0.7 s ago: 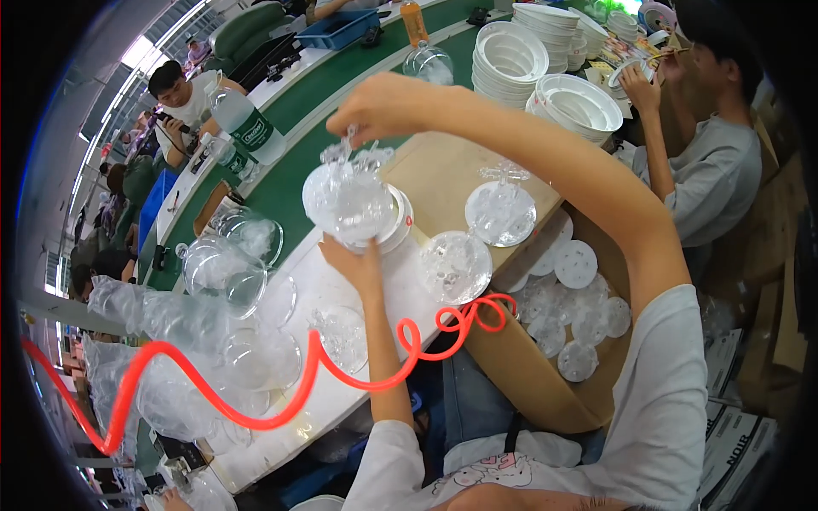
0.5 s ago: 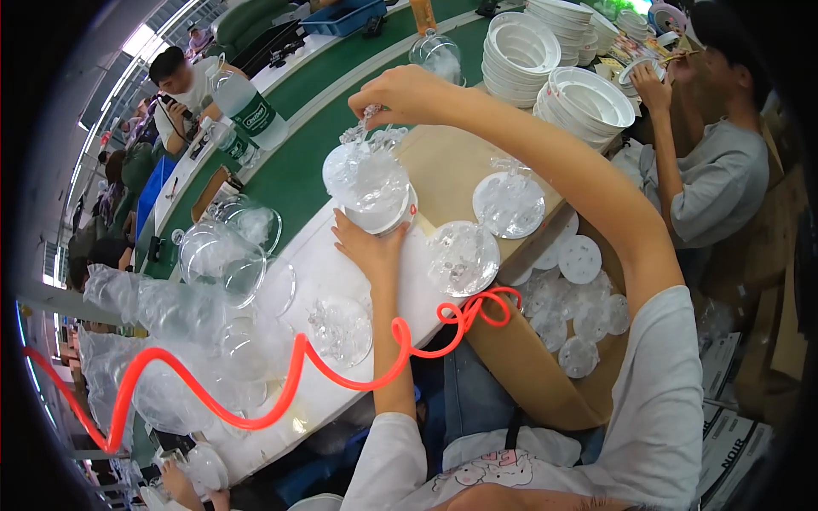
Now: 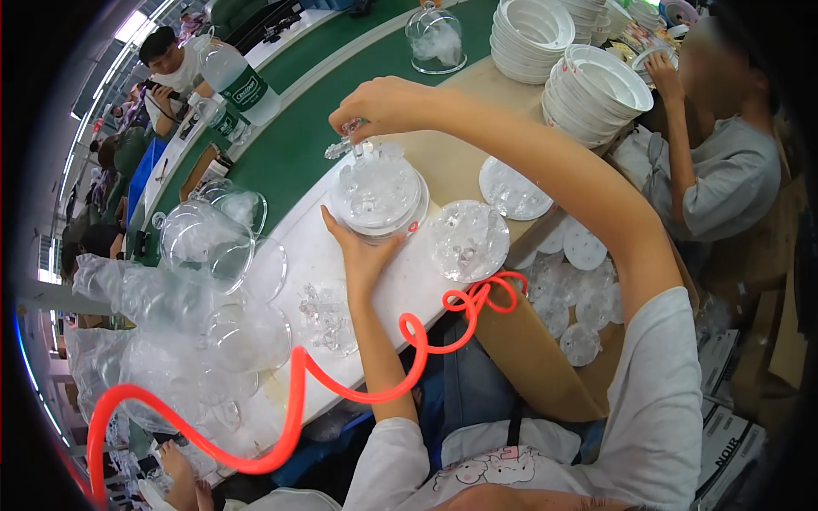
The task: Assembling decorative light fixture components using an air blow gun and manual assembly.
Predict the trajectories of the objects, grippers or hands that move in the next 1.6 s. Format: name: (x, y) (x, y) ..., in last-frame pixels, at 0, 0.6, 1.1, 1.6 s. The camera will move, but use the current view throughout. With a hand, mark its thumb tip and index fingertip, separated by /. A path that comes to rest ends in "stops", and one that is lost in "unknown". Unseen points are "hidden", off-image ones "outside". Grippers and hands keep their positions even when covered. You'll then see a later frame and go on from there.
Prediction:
left hand: (408, 239)/(330, 203) (410, 230)/(333, 200) (409, 230)/(349, 202) (403, 231)/(347, 203)
right hand: (357, 144)/(353, 133) (361, 153)/(355, 144) (353, 159)/(350, 152) (355, 159)/(340, 149)

